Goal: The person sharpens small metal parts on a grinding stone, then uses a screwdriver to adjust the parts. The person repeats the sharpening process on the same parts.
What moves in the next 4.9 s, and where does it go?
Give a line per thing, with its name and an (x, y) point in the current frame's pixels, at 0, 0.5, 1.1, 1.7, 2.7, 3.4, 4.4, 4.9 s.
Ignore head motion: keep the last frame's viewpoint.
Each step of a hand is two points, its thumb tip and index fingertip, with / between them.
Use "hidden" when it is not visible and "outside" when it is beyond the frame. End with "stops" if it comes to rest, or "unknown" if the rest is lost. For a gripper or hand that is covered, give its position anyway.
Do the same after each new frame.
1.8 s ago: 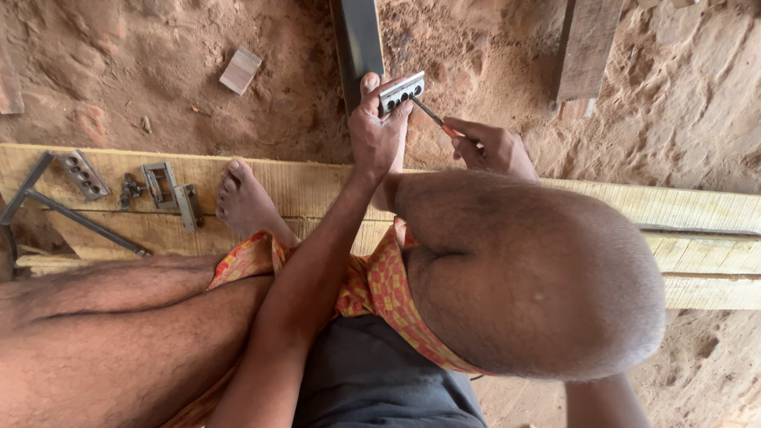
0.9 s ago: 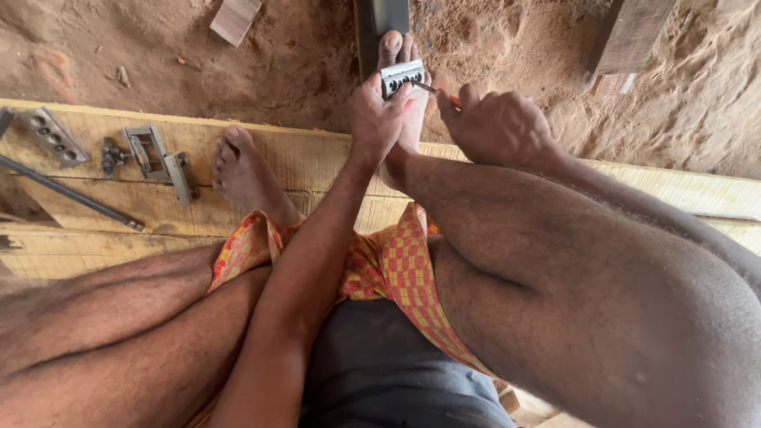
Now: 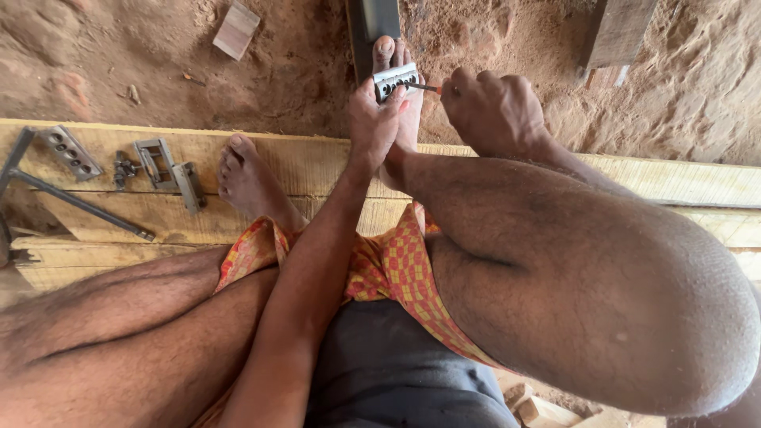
metal planer blade with holed plate: (396, 82) (395, 80) (395, 80) (396, 77) (412, 80) (412, 85) (410, 79) (406, 73)
screwdriver with orange and green handle: (441, 90) (444, 89) (437, 87) (442, 84) (465, 83) (468, 81) (466, 77) (465, 84)
left hand: (404, 87)/(399, 77) (403, 86)/(399, 76) (402, 84)/(398, 74) (402, 80)/(398, 72) (411, 80)/(413, 77) (415, 85)/(414, 78) (415, 79)/(409, 71) (407, 71)/(406, 64)
right hand: (462, 104)/(457, 87) (465, 102)/(456, 88) (450, 98)/(462, 94) (460, 88)/(457, 81) (444, 77)/(439, 87) (442, 78)/(443, 86) (439, 74)/(439, 85) (456, 84)/(452, 78)

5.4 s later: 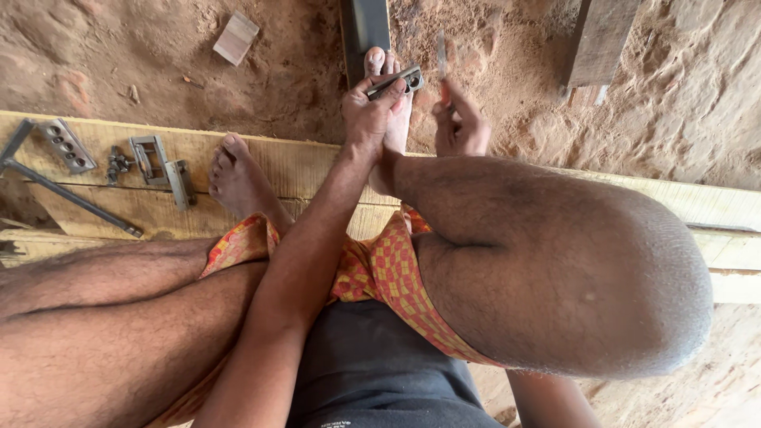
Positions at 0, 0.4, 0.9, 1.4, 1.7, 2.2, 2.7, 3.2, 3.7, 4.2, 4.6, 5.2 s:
metal planer blade with holed plate: (395, 83) (392, 83) (397, 78) (390, 67) (394, 72) (394, 76) (395, 77) (394, 77) (399, 76) stops
screwdriver with orange and green handle: (445, 93) (426, 114) (446, 101) (443, 113) (440, 118) (439, 121) (437, 112) (436, 108) (441, 102) stops
left hand: (400, 83)/(392, 80) (395, 82)/(391, 81) (407, 86)/(395, 73) (403, 76)/(397, 65) (403, 84)/(399, 76) (403, 86)/(400, 81) (401, 89)/(401, 79) stops
right hand: (447, 101)/(447, 82) (422, 119)/(424, 103) (439, 115)/(451, 90) (438, 136)/(447, 109) (438, 136)/(441, 111) (437, 138)/(438, 113) (442, 128)/(437, 110) (445, 118)/(441, 107) (444, 101)/(448, 103) (451, 109)/(455, 97) (447, 116)/(457, 98) (447, 100)/(447, 100)

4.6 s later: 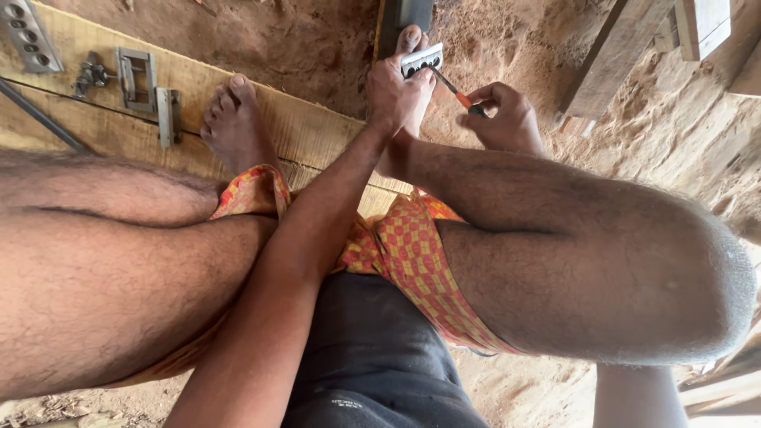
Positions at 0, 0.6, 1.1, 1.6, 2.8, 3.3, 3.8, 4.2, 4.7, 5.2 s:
screwdriver with orange and green handle: (463, 100) (461, 97) (458, 89) (460, 94) (451, 107) (455, 100) (451, 88) (457, 91) (456, 86) (456, 84)
left hand: (427, 69)/(423, 61) (427, 70)/(422, 63) (422, 66)/(414, 56) (422, 68)/(413, 55) (420, 76)/(416, 66) (419, 77)/(416, 66) (419, 72)/(416, 58) (425, 73)/(420, 55) (422, 72)/(408, 50) (426, 74)/(408, 50)
right hand: (462, 115)/(474, 99) (466, 99)/(465, 99) (465, 93)/(458, 89) (473, 98)/(467, 98) (451, 120)/(453, 102) (456, 108)/(453, 100) (464, 106)/(453, 84) (463, 95)/(457, 88) (460, 95)/(457, 87) (470, 100)/(454, 75)

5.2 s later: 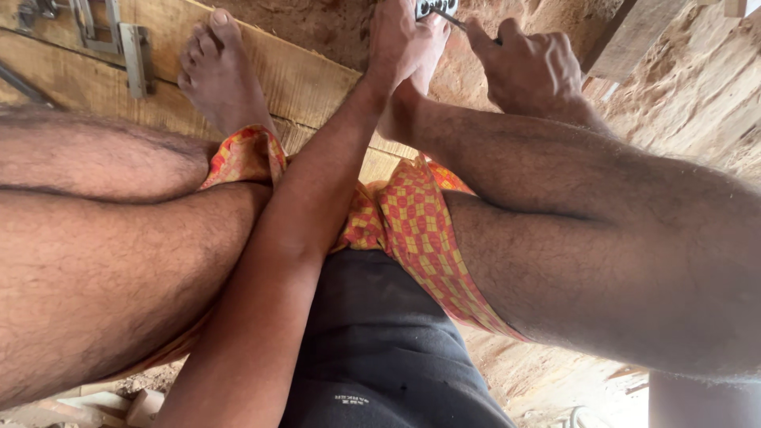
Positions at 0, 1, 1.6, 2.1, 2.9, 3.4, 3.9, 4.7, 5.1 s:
screwdriver with orange and green handle: (473, 32) outside outside outside outside outside (481, 11) (517, 89) (509, 90)
left hand: (436, 18)/outside (440, 15)/outside (436, 15)/outside (435, 16)/outside (446, 22)/outside (445, 21)/outside (443, 19)/outside (434, 17)/(430, 3) (433, 18)/(430, 5)
right hand: (487, 53)/(472, 21) outside (449, 5)/outside (449, 9)/outside outside outside unknown

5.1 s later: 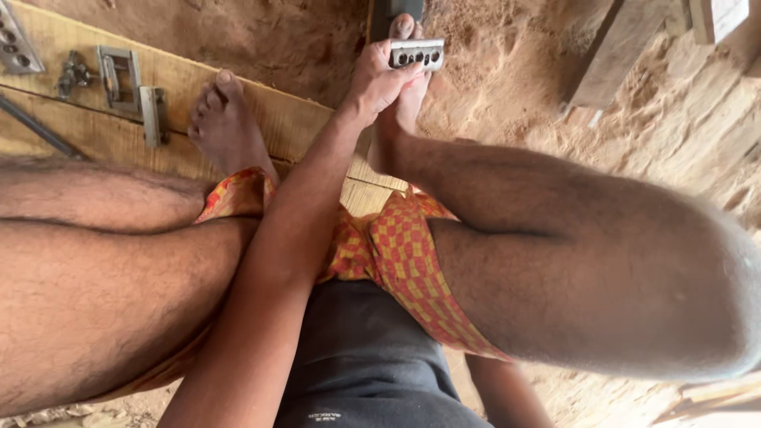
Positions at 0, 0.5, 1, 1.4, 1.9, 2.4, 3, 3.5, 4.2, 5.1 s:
screwdriver with orange and green handle: (493, 124) (486, 126) (479, 127) (448, 100) (442, 101) (444, 100) (453, 91) (449, 87) stops
left hand: (421, 65)/(417, 54) (421, 64)/(417, 50) (415, 59)/(411, 52) (415, 58)/(411, 50) (413, 61)/(402, 45) (415, 59)/(406, 46) (415, 62)/(408, 45) (411, 62)/(401, 44) (410, 64)/(406, 49) (414, 65)/(409, 48)
right hand: (481, 234)/(479, 225) (474, 231)/(471, 222) (479, 241)/(475, 232) (512, 246)/(505, 235) (508, 244)/(501, 234) (519, 249)/(510, 238) (628, 242)/(612, 219) (552, 138)/(541, 122) (452, 90)/(447, 81) (449, 93)/(446, 85)

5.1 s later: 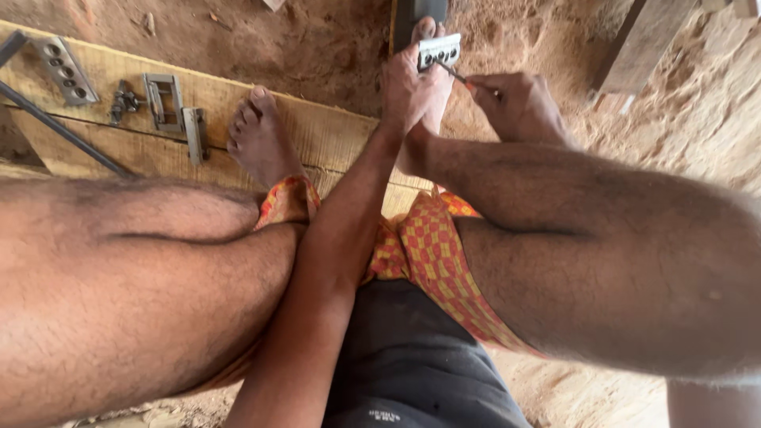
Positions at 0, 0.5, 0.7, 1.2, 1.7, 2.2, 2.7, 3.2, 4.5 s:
metal planer blade with holed plate: (439, 52) (397, 27) (371, 4) (378, 10) (419, 11) (473, 47) (467, 54) (471, 54) (453, 51)
screwdriver with orange and green handle: (471, 86) (545, 146) (506, 207) (499, 219) (518, 227) hidden hidden hidden hidden
left hand: (438, 64)/(433, 48) (398, 45)/(394, 32) (367, 6)/(363, 0) (372, 9)/(369, 1) (407, 19)/(405, 11) (468, 58)/(472, 47) (466, 58)/(474, 45) (465, 49)/(499, 37) (442, 31)/(465, 25)
right hand: (476, 93)/(472, 84) (531, 226)/(545, 210) (494, 212)/(505, 208) (482, 225)/(507, 220) (492, 198)/(504, 186) (495, 68)/(487, 60) (496, 91)/(488, 77) (508, 213)/(502, 193) (496, 211)/(492, 191)

